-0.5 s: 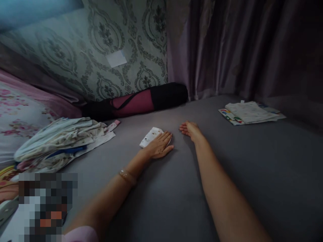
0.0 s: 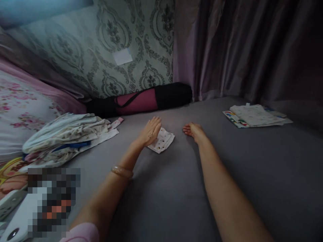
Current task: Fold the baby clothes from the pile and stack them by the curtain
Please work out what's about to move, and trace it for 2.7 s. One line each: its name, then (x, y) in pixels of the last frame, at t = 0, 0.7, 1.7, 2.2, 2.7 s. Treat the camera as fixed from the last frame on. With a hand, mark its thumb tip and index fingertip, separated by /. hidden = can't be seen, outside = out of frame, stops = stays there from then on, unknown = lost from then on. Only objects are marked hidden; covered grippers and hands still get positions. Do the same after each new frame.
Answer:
folded white dotted baby garment: (161, 141) (160, 141) (153, 132) (166, 133) (270, 120)
left hand: (160, 126)/(162, 121) (155, 133)/(153, 134) (158, 127)/(161, 122) (163, 127)/(164, 124) (161, 135)/(156, 130)
right hand: (190, 124)/(185, 126) (187, 125)/(183, 126) (183, 116)/(166, 126) (178, 127)/(177, 124) (282, 113)/(281, 110)

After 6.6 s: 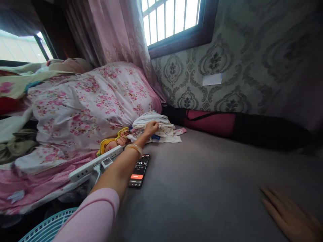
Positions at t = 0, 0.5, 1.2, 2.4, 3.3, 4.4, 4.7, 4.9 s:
white baby shirt with bear print: (148, 118) (150, 119) (171, 106) (260, 201) (256, 195) (308, 205) outside (270, 238)
left hand: (158, 125)/(160, 127) (139, 121)/(137, 121) (176, 81)/(173, 78) unknown

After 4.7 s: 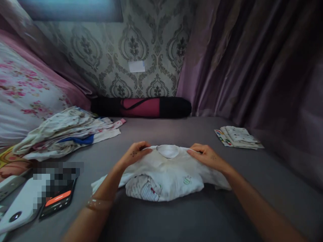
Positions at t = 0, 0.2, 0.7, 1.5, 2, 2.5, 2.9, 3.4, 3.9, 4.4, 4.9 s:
white baby shirt with bear print: (166, 172) (165, 171) (163, 171) (164, 170) (167, 125) (172, 129) (171, 116) (171, 132) (174, 118) (175, 133) (171, 170)
left hand: (152, 150)/(151, 151) (153, 147)/(153, 147) (150, 150)/(151, 150) (149, 148)/(149, 151) (142, 96)/(142, 96) (152, 95)/(150, 100) (152, 95)/(153, 98) (157, 104)/(156, 108) (151, 98)/(152, 103) (143, 106)/(144, 103) (144, 120)/(145, 122)
right hand: (190, 151)/(186, 156) (191, 153)/(185, 155) (182, 153)/(177, 151) (180, 147)/(179, 149) (193, 99)/(190, 100) unknown

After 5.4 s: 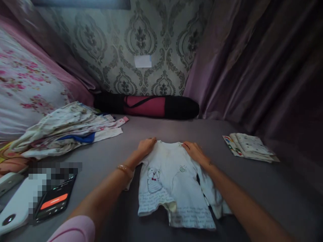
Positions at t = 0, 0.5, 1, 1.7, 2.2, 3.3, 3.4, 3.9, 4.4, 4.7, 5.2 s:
white baby shirt with bear print: (173, 182) (173, 168) (174, 171) (172, 168) stops
left hand: (156, 142)/(155, 143) (159, 135)/(158, 136) (164, 135)/(161, 137) (175, 138)/(178, 138) (186, 145)/(188, 142) (194, 149)/(192, 143) (196, 150)/(194, 145) (199, 153)/(194, 144) (153, 140)/(152, 139) (133, 154)/(129, 153) (134, 164)/(130, 161)
right hand: (183, 145)/(182, 146) (184, 139)/(184, 141) (181, 137)/(182, 139) (198, 138)/(197, 147) (224, 167)/(224, 168) (231, 157)/(232, 158) (230, 158)/(231, 156) (233, 155)/(235, 156) (236, 155)/(236, 156) (182, 143)/(183, 138) (167, 140)/(169, 134)

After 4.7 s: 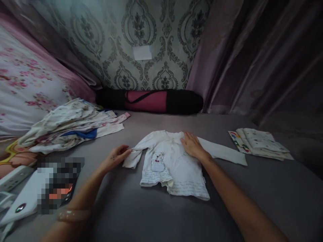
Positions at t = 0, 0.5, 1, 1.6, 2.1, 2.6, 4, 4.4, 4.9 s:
left hand: (133, 150)/(130, 148) (134, 159)/(130, 157) (119, 143)/(123, 142) (114, 140)/(114, 144) (118, 139)/(115, 142) (115, 131)/(114, 133) (150, 139)/(150, 133) (131, 139)/(129, 133) (132, 138)/(132, 132)
right hand: (184, 138)/(185, 133) (168, 135)/(171, 129) (155, 137)/(159, 130) (154, 138)/(157, 130) (153, 138)/(155, 132) (149, 142)/(153, 133) (149, 144)/(153, 133) (147, 144)/(153, 133) (151, 139)/(154, 132)

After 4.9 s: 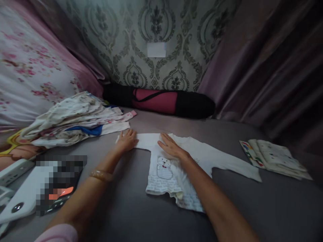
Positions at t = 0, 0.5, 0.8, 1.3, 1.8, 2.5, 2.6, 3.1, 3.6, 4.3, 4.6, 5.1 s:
left hand: (138, 139)/(138, 132) (177, 145)/(174, 136) (171, 145)/(169, 136) (159, 149)/(159, 140) (155, 157)/(155, 148) (150, 187)/(150, 178) (150, 187)/(150, 177) (141, 185)/(147, 174) (139, 191)/(146, 187) (165, 180)/(168, 167) (165, 206)/(182, 200) (180, 200)/(178, 197)
right hand: (159, 143)/(162, 134) (183, 143)/(189, 137) (197, 144)/(202, 139) (222, 159)/(224, 151) (236, 167)/(233, 160) (217, 209)/(215, 195) (217, 211)/(215, 194) (225, 212)/(218, 196) (227, 220)/(212, 204) (195, 175)/(195, 162) (182, 215)/(179, 206) (193, 186)/(190, 187)

